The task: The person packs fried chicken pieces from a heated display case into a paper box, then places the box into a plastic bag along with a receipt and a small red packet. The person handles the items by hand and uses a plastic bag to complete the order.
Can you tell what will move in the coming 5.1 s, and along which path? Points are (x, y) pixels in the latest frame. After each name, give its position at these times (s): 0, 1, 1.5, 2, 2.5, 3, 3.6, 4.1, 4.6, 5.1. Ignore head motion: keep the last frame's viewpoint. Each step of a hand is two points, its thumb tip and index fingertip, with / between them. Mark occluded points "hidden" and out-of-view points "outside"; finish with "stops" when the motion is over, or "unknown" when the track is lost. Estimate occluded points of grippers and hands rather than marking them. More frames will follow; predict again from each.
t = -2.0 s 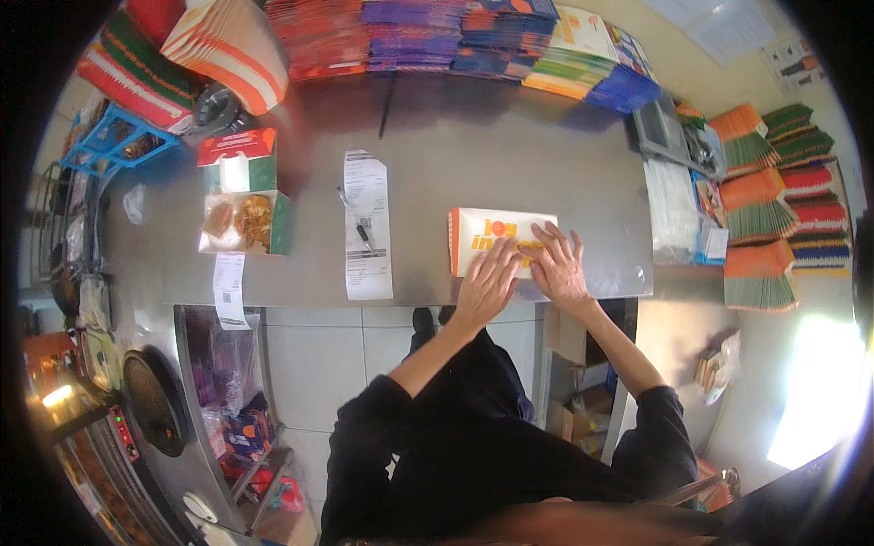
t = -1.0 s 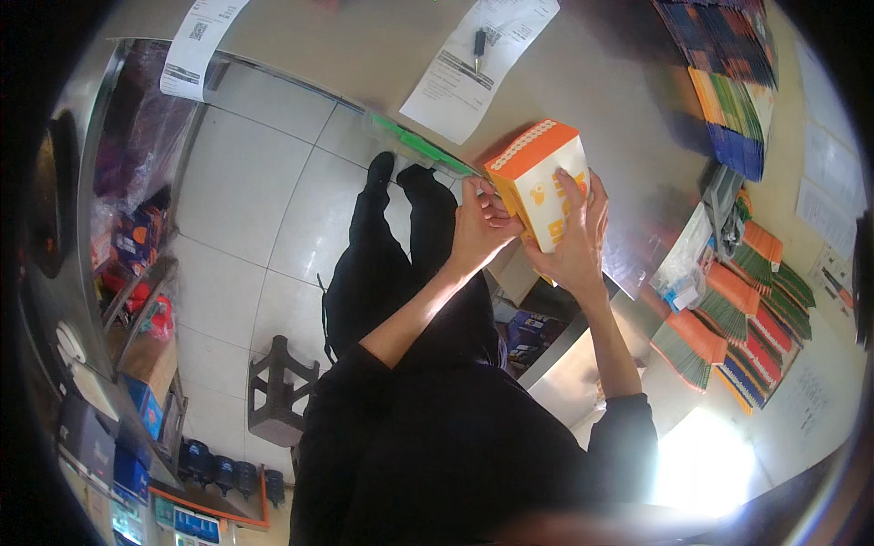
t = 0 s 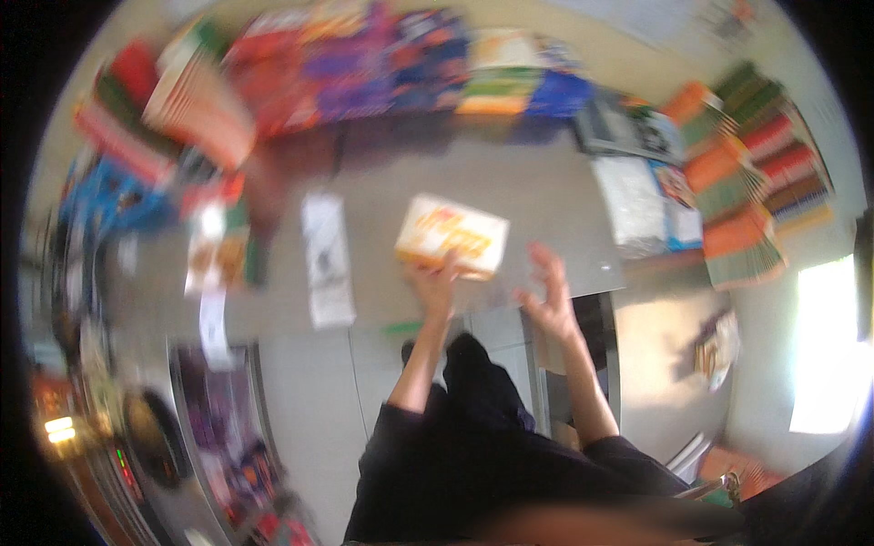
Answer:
black and silver pen: (324, 259) (324, 259) (324, 259) (324, 259) (324, 259) (324, 259) (324, 259) (324, 259) (324, 259) (311, 243)
clear plastic carrier bag: hidden (604, 217) (646, 264) (537, 381) (416, 394) (413, 394) (434, 348) (385, 364) (359, 453) (386, 360)
left hand: (455, 255)/(420, 248) (638, 215)/(643, 202) (642, 234)/(632, 241) (557, 354)/(541, 347) (381, 379)/(391, 388) (363, 368)/(364, 379) (418, 437)/(416, 440) (356, 443)/(336, 424) (349, 508)/(341, 507) (339, 329)/(327, 323)
right hand: (514, 297)/(531, 250) (631, 211)/(633, 207) (670, 282)/(676, 260) (549, 357)/(538, 302) (432, 388)/(409, 330) (439, 355)/(434, 356) (486, 300)/(488, 297) (391, 319)/(370, 310) (410, 336)/(381, 326) (327, 273)/(321, 248)

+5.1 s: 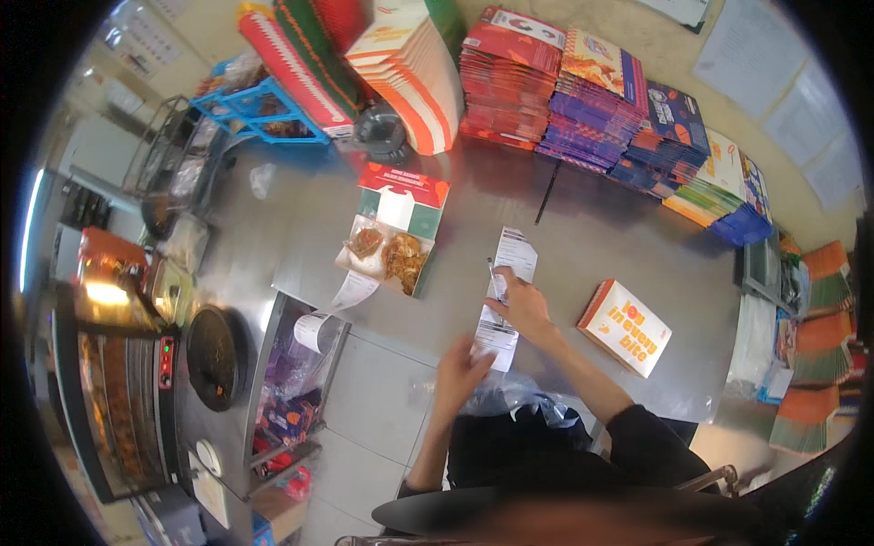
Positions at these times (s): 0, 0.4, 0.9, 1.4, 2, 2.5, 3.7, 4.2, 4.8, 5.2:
white and yellow meal box: (625, 328) (625, 328) (625, 328) (622, 329) (602, 341) (627, 413) (612, 521) (644, 456) (706, 378) (664, 366)
long white receipt: (504, 300) (505, 304) (515, 339) (616, 345) (603, 346) (611, 420) (596, 527) (640, 409) (684, 359) (664, 358)
black and silver pen: (493, 277) (558, 245) (558, 259) stops
clear plastic carrier bag: (508, 400) (508, 400) (508, 400) (508, 400) (508, 400) (519, 396) (491, 488) (624, 426) (701, 392) (664, 394)
left hand: (486, 368)/(476, 356) (493, 344)/(487, 337) (512, 367)/(506, 334) (604, 361)/(586, 359) (586, 362)/(578, 353) (517, 425)/(508, 404) outside outside (716, 377)/(716, 355) (674, 396)/(675, 368)
right hand: (497, 311)/(499, 284) (552, 265)/(563, 246) (523, 343)/(528, 314) (647, 307)/(649, 279) (615, 324)/(615, 297) (628, 421)/(631, 386) outside/(599, 525) (696, 467)/(662, 454) (729, 400)/(712, 377) (706, 378)/(686, 360)

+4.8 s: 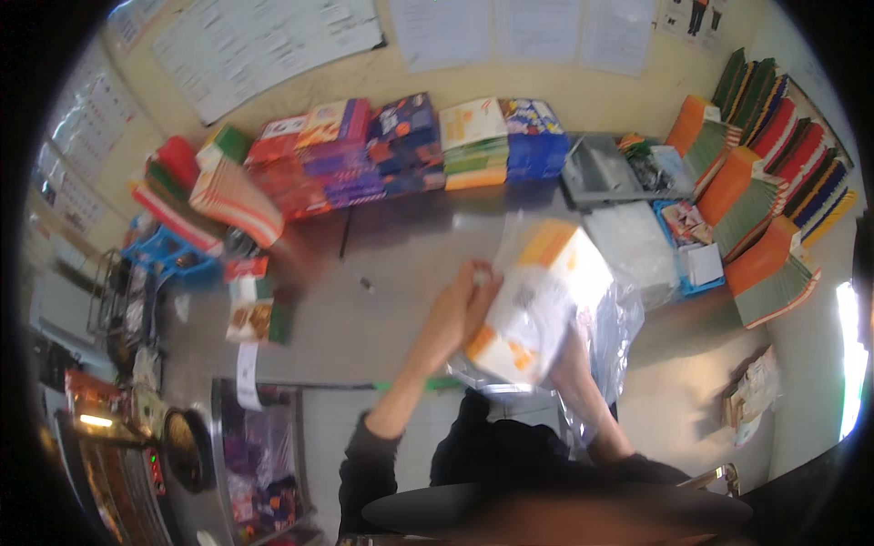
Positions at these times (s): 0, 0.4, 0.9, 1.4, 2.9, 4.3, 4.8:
white and yellow meal box: (539, 303) (524, 311) (541, 283) stops
long white receipt: (535, 303) (534, 300) (540, 283) stops
clear plastic carrier bag: (553, 321) (543, 346) (518, 301) (536, 258) (591, 215) (580, 193) (539, 246)
clear disposable plastic glove: hidden hidden hidden hidden (611, 169) (692, 220) hidden
left hand: (481, 289)/(467, 270) (528, 339)/(525, 315) (494, 306)/(481, 294) (510, 247)/(511, 246) (610, 212)/(603, 177) (581, 227)/(564, 169) (519, 276)/(520, 250)
right hand: (579, 309)/(549, 300) (563, 306)/(534, 302) (551, 304)/(540, 284) (567, 255)/(557, 251) (611, 179)/(632, 179) (689, 206)/(666, 185) (512, 308)/(511, 304)

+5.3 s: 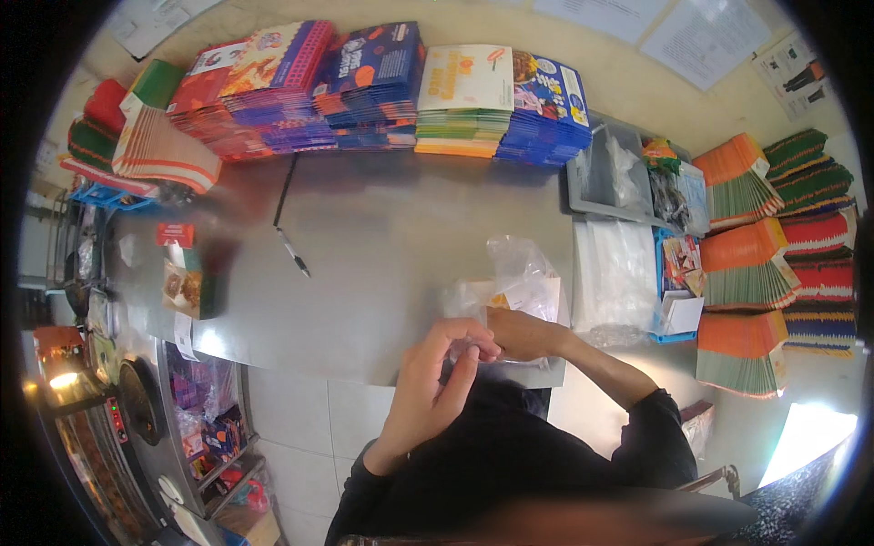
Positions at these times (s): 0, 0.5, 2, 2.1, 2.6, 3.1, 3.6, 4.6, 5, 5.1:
white and yellow meal box: (508, 303) (508, 303) (508, 303) (508, 303) (508, 303) (508, 303) (528, 318) (527, 330) (530, 322) (530, 322)
clear plastic carrier bag: (508, 293) (510, 294) (515, 305) (512, 314) (524, 318) (509, 338) (547, 323) (544, 333) (549, 330) (547, 337)
left hand: (471, 349)/(481, 335) (496, 339)/(511, 318) (509, 344)/(510, 315) (519, 379)/(531, 356) (521, 348)/(533, 329) (497, 363)/(508, 297) (556, 346)/(564, 332) (543, 349)/(551, 334) (556, 363)/(570, 339) (551, 383)/(568, 334)
right hand: (479, 344)/(475, 334) (518, 309)/(511, 295) (578, 330)/(561, 311) (537, 362)/(523, 337) (554, 351)/(611, 274) (504, 337)/(521, 337) (589, 316)/(618, 301) (561, 294)/(567, 281) (526, 337)/(548, 318) (521, 336)/(545, 321)

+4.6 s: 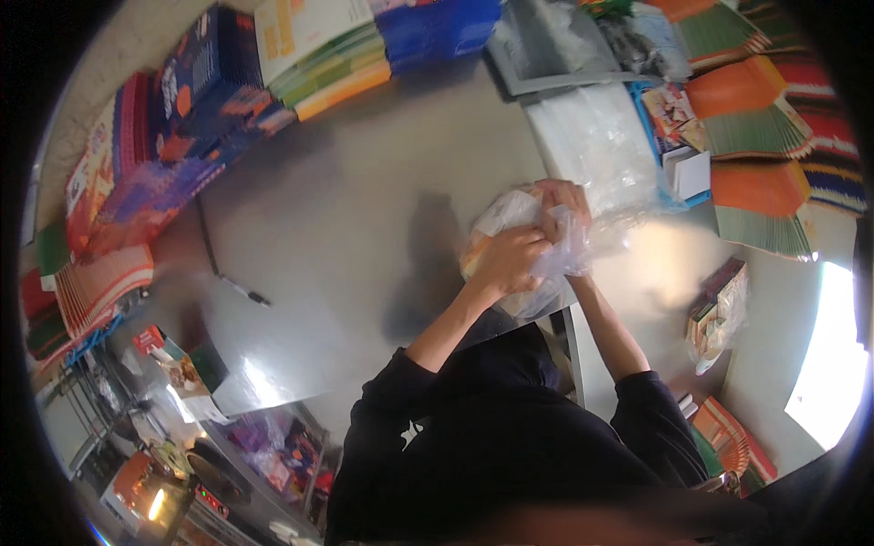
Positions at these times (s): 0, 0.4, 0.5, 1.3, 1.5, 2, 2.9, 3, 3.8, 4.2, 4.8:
white and yellow meal box: (516, 253) (516, 245) (516, 245) (539, 241) (541, 241) (526, 196) (492, 214) (494, 215) (485, 255) (492, 253) (485, 247)
clear plastic carrier bag: (535, 255) (551, 262) (552, 270) (565, 263) (554, 261) (555, 223) (503, 192) (505, 197) (480, 249) (490, 258) (468, 251)
thin white cable tie: hidden hidden hidden hidden hidden hidden (506, 14) (505, 10) (492, 255) (490, 267) (482, 245)
left hand: (542, 271)/(545, 250) (560, 291)/(567, 257) (561, 321)/(563, 257) (573, 262)/(579, 243) (568, 263)/(576, 239) (573, 281)/(567, 238) (485, 227)/(483, 218) (485, 227)/(481, 221) (478, 255)/(477, 259) (473, 259)/(466, 259) (475, 255)/(465, 245)
right hand: (540, 201)/(542, 183) (517, 264)/(535, 233) (512, 265)/(533, 238) (575, 266)/(552, 220) (575, 261)/(575, 237) (534, 193)/(553, 193) (506, 66)/(508, 69) (510, 65)/(512, 67) (502, 256)/(502, 252) (488, 284)/(493, 280) (491, 244)/(483, 238)

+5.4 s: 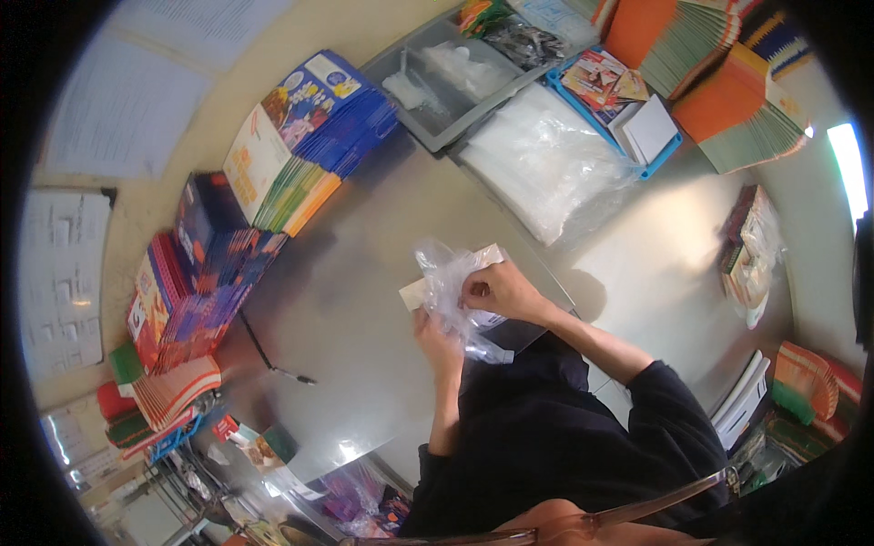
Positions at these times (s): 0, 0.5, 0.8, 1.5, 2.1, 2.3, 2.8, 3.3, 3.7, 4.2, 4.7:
white and yellow meal box: (456, 289) (492, 301) (704, 296) (701, 303) (699, 309) (698, 310) (698, 310) (698, 310) (698, 310) (698, 310) hidden
red fried chicken box: (254, 442) (254, 442) (254, 442) (254, 442) (282, 403) (306, 369) (316, 353) (316, 353) (316, 353) (328, 342) (360, 359)
white order receipt: (287, 483) (288, 482) (288, 481) (289, 480) (295, 459) (312, 452) (300, 419) (296, 419) stops
black and silver pen: (296, 377) (292, 377) (290, 377) (284, 378) (303, 371) (345, 346) (283, 427) stops
clear plastic carrier bag: (453, 293) (480, 305) (711, 287) (705, 298) (700, 307) (698, 310) (698, 310) (698, 310) (698, 310) (698, 310) hidden
left hand: (457, 309)/(447, 301) (461, 335)/(442, 296) (584, 356)/(593, 313) (297, 472)/(289, 481) (310, 454)/(297, 448) (319, 434)/(308, 424) (308, 407)/(282, 399) (319, 419)/(279, 404) (308, 421)/(269, 409) (286, 350)/(248, 332) (354, 409)/(342, 399)
right hand: (467, 299)/(467, 293) (488, 316)/(483, 303) (706, 294)/(708, 293) (307, 371)/(299, 360) (327, 372)/(325, 364) (360, 337)/(370, 333) (292, 403)/(298, 410) (300, 405)/(301, 409) (300, 399)/(290, 383) (332, 310)/(318, 271) (394, 375)/(353, 368)

